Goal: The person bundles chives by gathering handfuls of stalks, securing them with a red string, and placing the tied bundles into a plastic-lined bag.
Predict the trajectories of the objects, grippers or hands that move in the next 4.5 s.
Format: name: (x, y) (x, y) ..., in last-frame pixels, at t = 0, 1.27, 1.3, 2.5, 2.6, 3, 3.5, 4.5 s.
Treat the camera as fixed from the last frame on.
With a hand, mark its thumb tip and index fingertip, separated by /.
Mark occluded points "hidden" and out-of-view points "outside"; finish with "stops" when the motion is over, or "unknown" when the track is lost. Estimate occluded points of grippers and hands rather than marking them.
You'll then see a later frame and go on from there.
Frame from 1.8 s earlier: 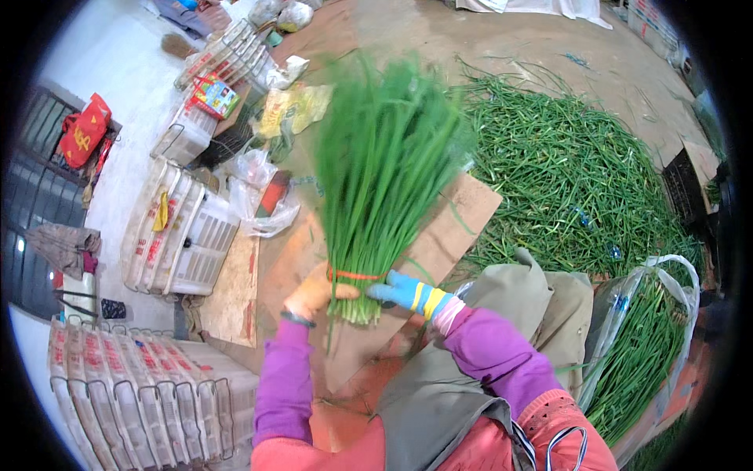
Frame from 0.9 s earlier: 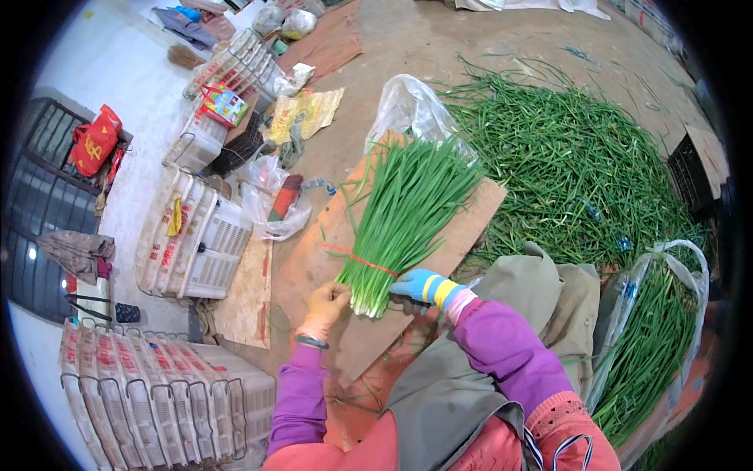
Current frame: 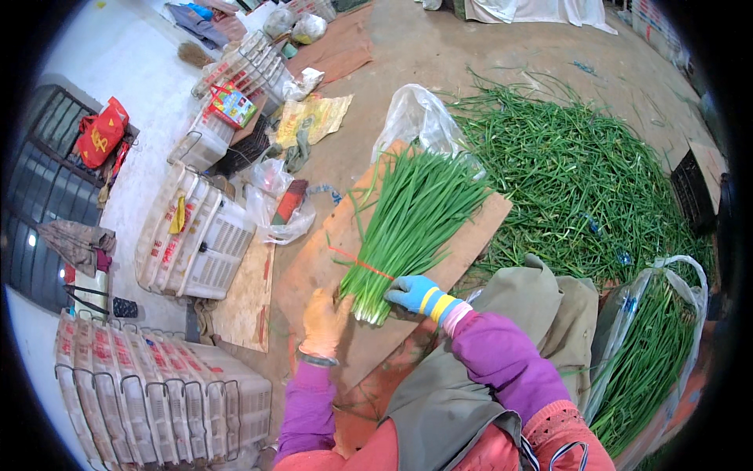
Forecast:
chive bundle tied with red string: (402, 233) (423, 217) (422, 215) (426, 212) (420, 215) (437, 238) (436, 237) (457, 237)
left hand: (352, 300)/(339, 288) (412, 294)/(374, 272) (412, 295)/(373, 271) (414, 295)/(370, 270) (402, 294)/(362, 267) (344, 304)/(320, 281) (328, 276)/(314, 264) (406, 297)/(393, 273)
right hand: (386, 295)/(390, 297) (366, 261)/(363, 253) (366, 259)/(364, 255) (370, 253)/(371, 252) (363, 251)/(363, 252) (392, 266)/(394, 271) (394, 271)/(394, 274) (381, 240)/(376, 243)

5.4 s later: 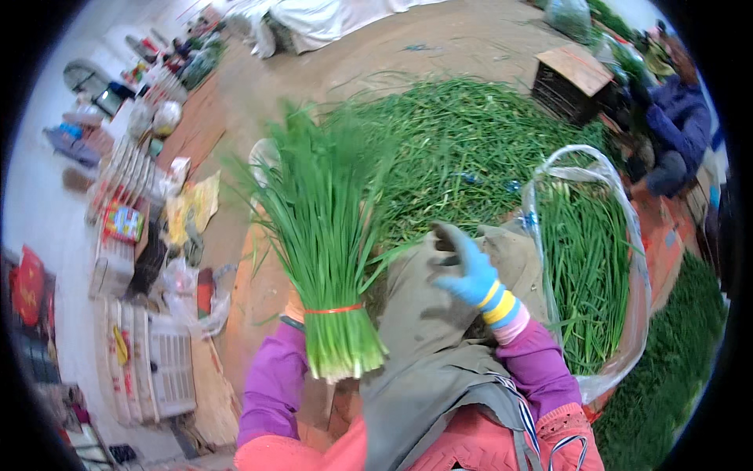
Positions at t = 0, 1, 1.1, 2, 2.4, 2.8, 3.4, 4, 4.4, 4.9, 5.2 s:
chive bundle tied with red string: (324, 241) (620, 310) (618, 355) outside outside stops
red plastic string: hidden hidden hidden hidden hidden (487, 396) (487, 396) (533, 415) (595, 412) (500, 306) (309, 278)
left hand: (306, 267)/(328, 255) (627, 304)/(608, 323) (651, 376)/(618, 393) (540, 156)/(550, 149) (448, 153)/(464, 150) (389, 150)/(402, 144) (386, 150)/(406, 149) (560, 261)/(554, 257) (587, 406)/(600, 391) (510, 277)/(521, 289) (295, 258)/(314, 254)
right hand: (432, 277)/(439, 226) (634, 398)/(670, 378) (617, 438)/(664, 428) unknown

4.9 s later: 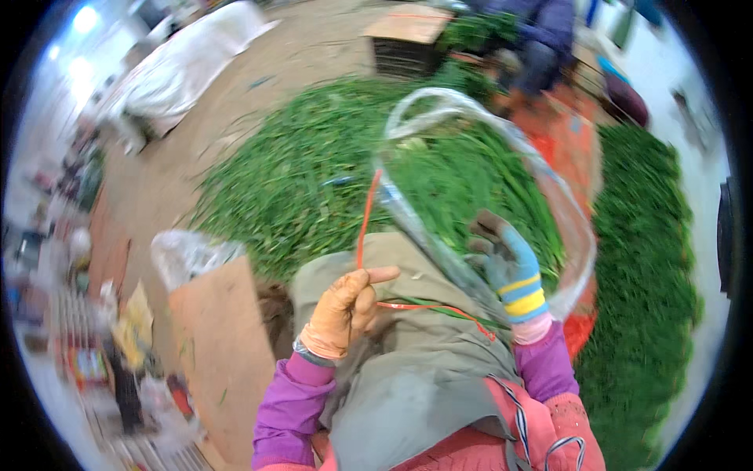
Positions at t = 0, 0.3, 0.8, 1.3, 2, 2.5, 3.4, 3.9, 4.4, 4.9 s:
red plastic string: (374, 301) (207, 353) (243, 402) (252, 394) (270, 377) (270, 377) (270, 377) (270, 377) hidden hidden
handful of loose chives: hidden hidden hidden hidden (464, 240) (465, 257) (463, 241) (455, 246) (491, 249) (482, 234)
left hand: (362, 271)/(391, 273) (186, 342)/(202, 331) (269, 402)/(247, 389) (293, 326)/(269, 293) (457, 294)/(456, 292) (471, 324)/(470, 320) (484, 319)/(486, 315) (462, 317)/(461, 317) (467, 327)/(466, 326) (452, 307)/(447, 300)
right hand: (506, 228)/(484, 215) (464, 238)/(449, 234) (473, 234)/(465, 224) (564, 222)/(557, 218) (492, 285)/(500, 280) (495, 302)/(526, 266) (484, 300)/(488, 270) (488, 292)/(490, 263) (523, 311)/(535, 285) (502, 319)/(530, 273)

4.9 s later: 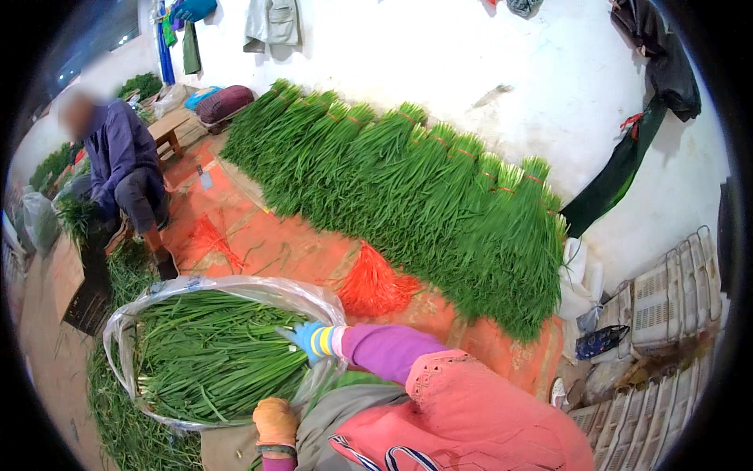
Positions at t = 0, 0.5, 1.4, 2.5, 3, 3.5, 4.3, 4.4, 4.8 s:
handful of loose chives: (229, 359) (226, 357) (209, 350) (232, 372) (225, 373) (217, 364) (137, 393) (133, 409) outside
left hand: (287, 409)/(281, 411) (280, 411)/(275, 411) (273, 356)/(295, 347) (248, 385)/(265, 370) (242, 399)/(268, 372) (256, 388)/(269, 365) (211, 457)/(213, 405) (219, 456)/(215, 421) outside
right hand: (313, 365)/(278, 326) (303, 355)/(278, 329) (269, 319)/(269, 311) (304, 348)/(285, 342) (272, 340)/(255, 308) (300, 382)/(288, 371) (264, 355)/(239, 332) (224, 379)/(202, 371) (141, 470)/(135, 468)

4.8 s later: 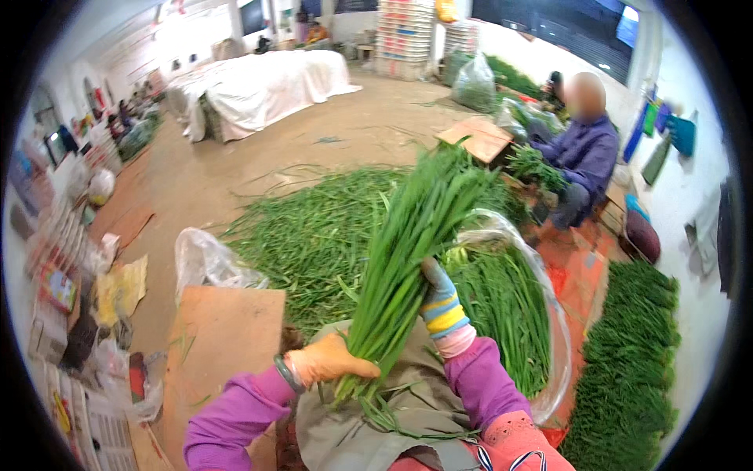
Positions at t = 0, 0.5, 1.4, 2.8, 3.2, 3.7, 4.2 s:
handful of loose chives: (402, 265) (202, 226) (199, 236) (227, 241) (192, 279) (193, 286) (161, 291)
left hand: (375, 373)/(378, 346) (232, 282)/(214, 246) (174, 187)/(180, 195) (221, 207)/(240, 202) (171, 256)/(186, 247) (164, 252)/(179, 241) (103, 239)/(107, 240)
right hand: (425, 260)/(414, 247) (205, 272)/(205, 232) (261, 314)/(268, 284) (256, 180)/(241, 176) (338, 171)/(324, 176) (252, 295)/(254, 288) (334, 302)/(335, 293)

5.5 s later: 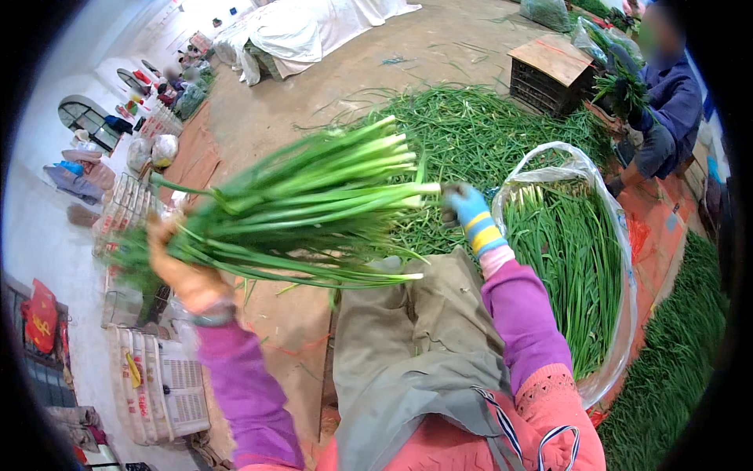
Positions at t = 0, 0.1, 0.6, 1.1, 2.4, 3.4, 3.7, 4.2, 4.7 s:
handful of loose chives: (282, 218) (330, 245) (342, 301) (338, 307) (333, 315) (338, 312) (335, 309) (333, 319) (339, 318)
left hand: (170, 225)/(176, 210) (238, 269)/(247, 259) (272, 334)/(279, 322) (268, 342)/(282, 328) (279, 353)/(289, 339) (281, 353)/(291, 339) (283, 350)/(295, 333) stops
right hand: (438, 197)/(437, 190) (438, 243)/(442, 219) (417, 262)/(428, 229) (462, 234)/(459, 230) (440, 273)/(439, 259) (419, 257)/(411, 218) (391, 360)/(392, 353) (369, 290)/(384, 256) (400, 228)/(394, 220)

